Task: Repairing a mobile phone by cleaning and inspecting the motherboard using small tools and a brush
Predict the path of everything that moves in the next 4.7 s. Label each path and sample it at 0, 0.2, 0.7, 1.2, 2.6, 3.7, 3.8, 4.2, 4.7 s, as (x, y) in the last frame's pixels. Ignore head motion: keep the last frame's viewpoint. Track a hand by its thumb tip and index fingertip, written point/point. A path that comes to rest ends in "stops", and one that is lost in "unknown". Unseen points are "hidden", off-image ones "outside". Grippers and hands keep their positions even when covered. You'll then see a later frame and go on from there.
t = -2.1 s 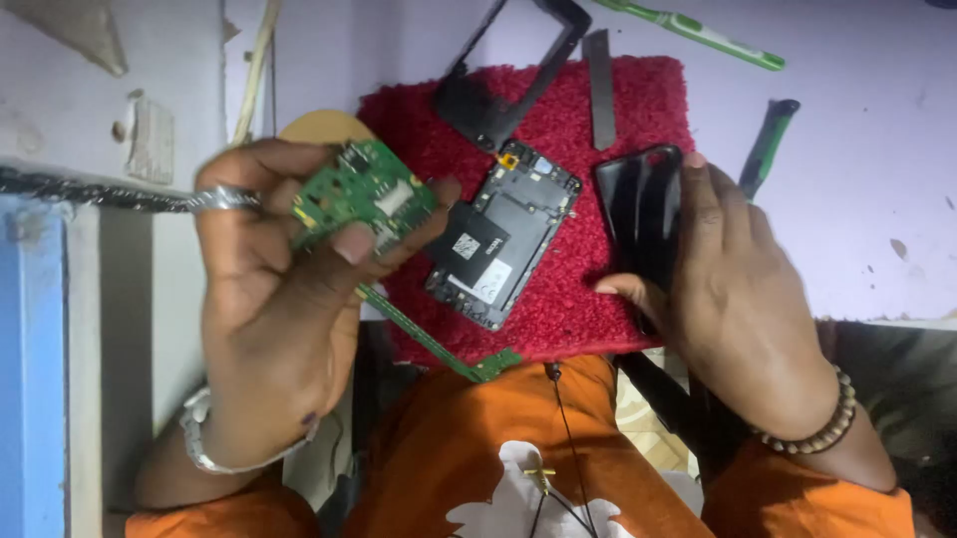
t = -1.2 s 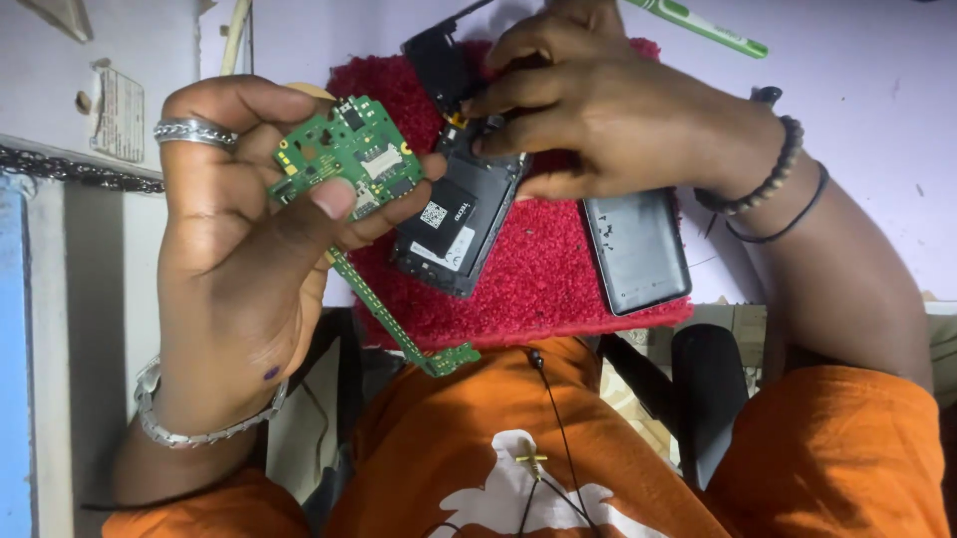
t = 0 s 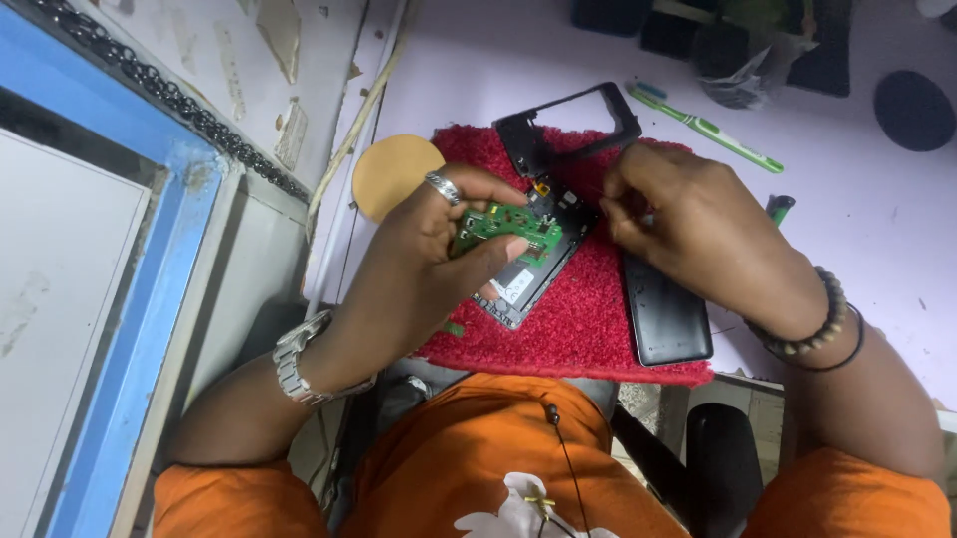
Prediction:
green phone motherboard: (508, 233) (511, 226) (512, 227) (508, 266) (526, 244) (540, 261) (541, 262) (531, 245) (519, 236)
tiny metal phone component: hidden hidden (567, 200) (578, 215) hidden hidden hidden (566, 245) (570, 234)
left hand: (523, 246)/(523, 208) (521, 233)/(503, 204) (532, 241)/(521, 200) (531, 277)/(547, 241) (537, 251)/(559, 228) (537, 257)/(563, 247) (541, 256)/(567, 250) (545, 252)/(561, 236) (547, 246)/(536, 213)
right hand: (613, 213)/(616, 203) (607, 199)/(591, 198) (594, 217)/(580, 202) (592, 234)/(595, 220) (587, 259)/(594, 244) (570, 268)/(576, 264) (583, 265)/(582, 267) (600, 253)/(589, 241) (587, 247)/(594, 228)

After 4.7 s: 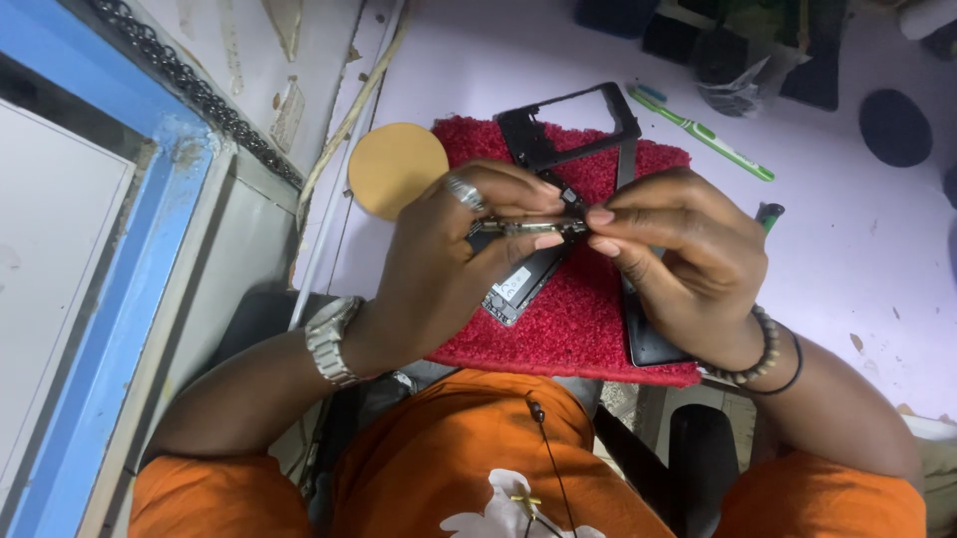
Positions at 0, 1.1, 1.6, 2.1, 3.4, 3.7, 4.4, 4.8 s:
green phone motherboard: (528, 227) (556, 219) (532, 205) (532, 207) (557, 211) (556, 213) (560, 235) (553, 221)
left hand: (556, 238)/(547, 204) (572, 300)/(548, 159) (475, 195)/(588, 223) (477, 184)/(590, 189) (546, 246)/(559, 204) (550, 253)/(557, 208) (563, 288)/(552, 229) (537, 259)/(563, 217)
right hand: (595, 241)/(604, 222) (576, 272)/(600, 306) (641, 235)/(625, 228) (559, 446)/(548, 441) (592, 206)/(593, 203) (589, 201)/(590, 200) (578, 218)/(597, 220) (577, 218)/(594, 213)

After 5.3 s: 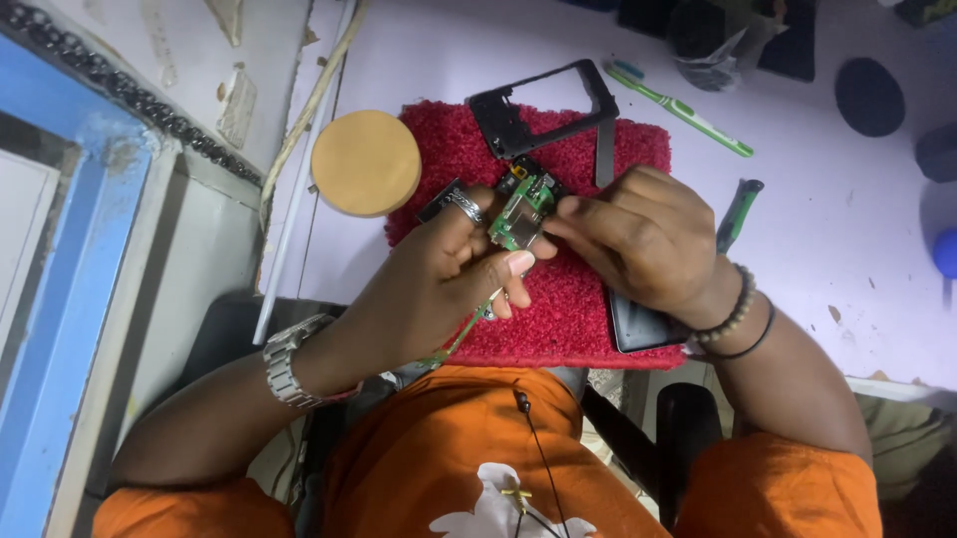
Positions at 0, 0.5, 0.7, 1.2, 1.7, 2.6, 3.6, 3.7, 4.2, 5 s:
green phone motherboard: (523, 212) (526, 215) (529, 222) (526, 218) (525, 210) (513, 200) (523, 220) (523, 225) (585, 433) (579, 254)
left hand: (521, 256)/(537, 240) (522, 258)/(541, 227) (517, 266)/(552, 223) (524, 267)/(539, 256) (511, 257)/(534, 244) (525, 249)/(528, 221) (519, 227)/(543, 212) (521, 230)/(545, 223) (575, 446)/(634, 433) (539, 242)/(597, 219)
right hand: (550, 216)/(583, 212) (576, 215)/(558, 204) (579, 220)/(561, 209) (572, 223)/(561, 212) (580, 218)/(563, 207) (592, 297)/(577, 290) (594, 209)/(602, 166) (590, 200)/(607, 179) (552, 182)/(572, 178) (653, 314)/(649, 307)

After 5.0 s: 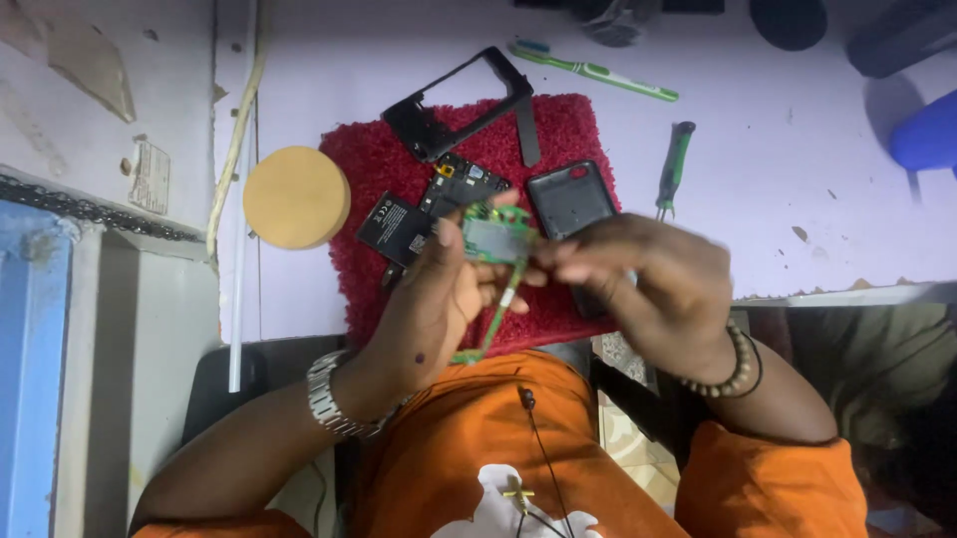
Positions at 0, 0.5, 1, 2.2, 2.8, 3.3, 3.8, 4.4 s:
green phone motherboard: (498, 236) (516, 258) (514, 263) (511, 312) (478, 270) (465, 312) (484, 288) (459, 234)
thin metal needle: hidden hidden hidden (566, 246) (542, 286) (521, 319) (530, 301) (488, 217)
left hand: (444, 234)/(516, 198) (473, 245)/(542, 239) (487, 248)/(531, 249) (531, 352)/(504, 253) (506, 281)/(497, 250) (504, 338)/(480, 292) (525, 275)/(454, 241) (482, 255)/(455, 183)
right hand: (575, 277)/(568, 271) (554, 240)/(554, 231) (544, 234)/(559, 227) (588, 240)/(614, 227) (545, 279)/(554, 268) (549, 322)/(546, 311) (556, 315)/(571, 293) (516, 223)/(525, 222)

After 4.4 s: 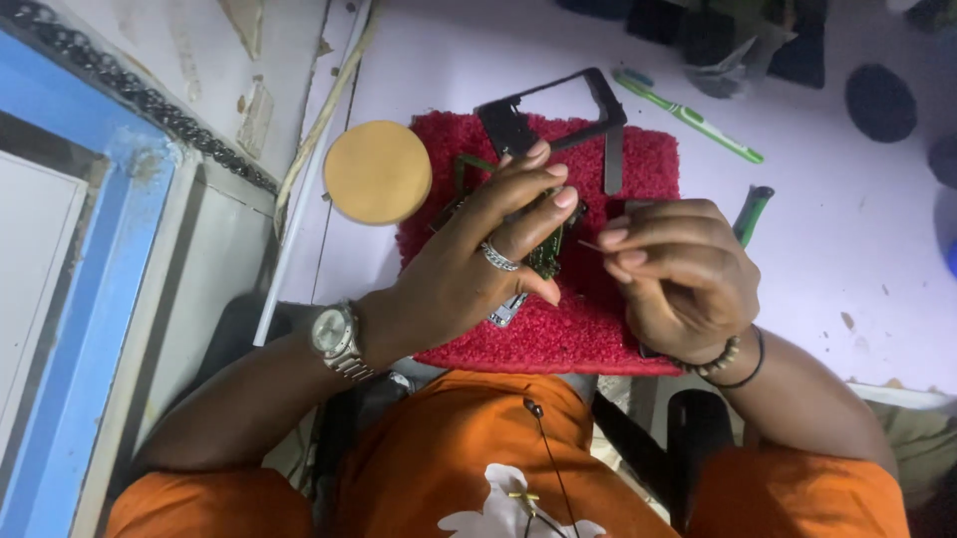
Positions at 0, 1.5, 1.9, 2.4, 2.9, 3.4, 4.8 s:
thin metal needle: (591, 245) (571, 278) (571, 285) (574, 293) (570, 289) hidden hidden
left hand: (552, 276)/(573, 206) (541, 264)/(555, 192) (547, 290)/(566, 209) (556, 286)/(568, 209) (554, 278)/(584, 217) (555, 254)/(585, 204) (560, 245)/(583, 197)
right hand: (617, 257)/(632, 261) (589, 295)/(598, 288) (587, 302)/(599, 290) (580, 324)/(599, 301) (572, 315)/(592, 298) (560, 307)/(563, 297) (572, 282)/(568, 290)

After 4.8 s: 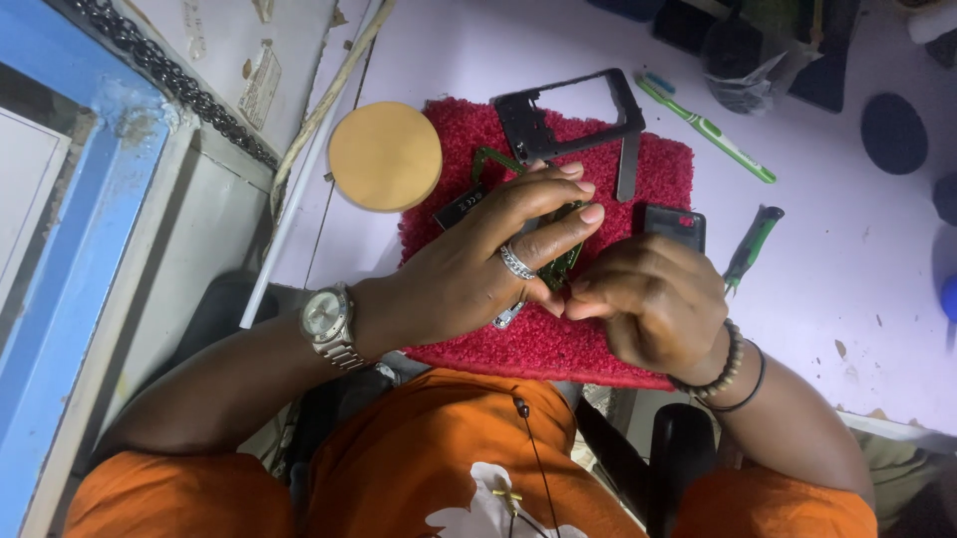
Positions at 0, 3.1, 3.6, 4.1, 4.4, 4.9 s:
green phone motherboard: (559, 262) (561, 262) (558, 263) (558, 256) (538, 257) (552, 237)
left hand: (575, 251)/(602, 203) (569, 271)/(597, 220) (566, 253)/(586, 217) (553, 267)/(579, 220) (547, 286)/(569, 247) (570, 275)/(571, 197)

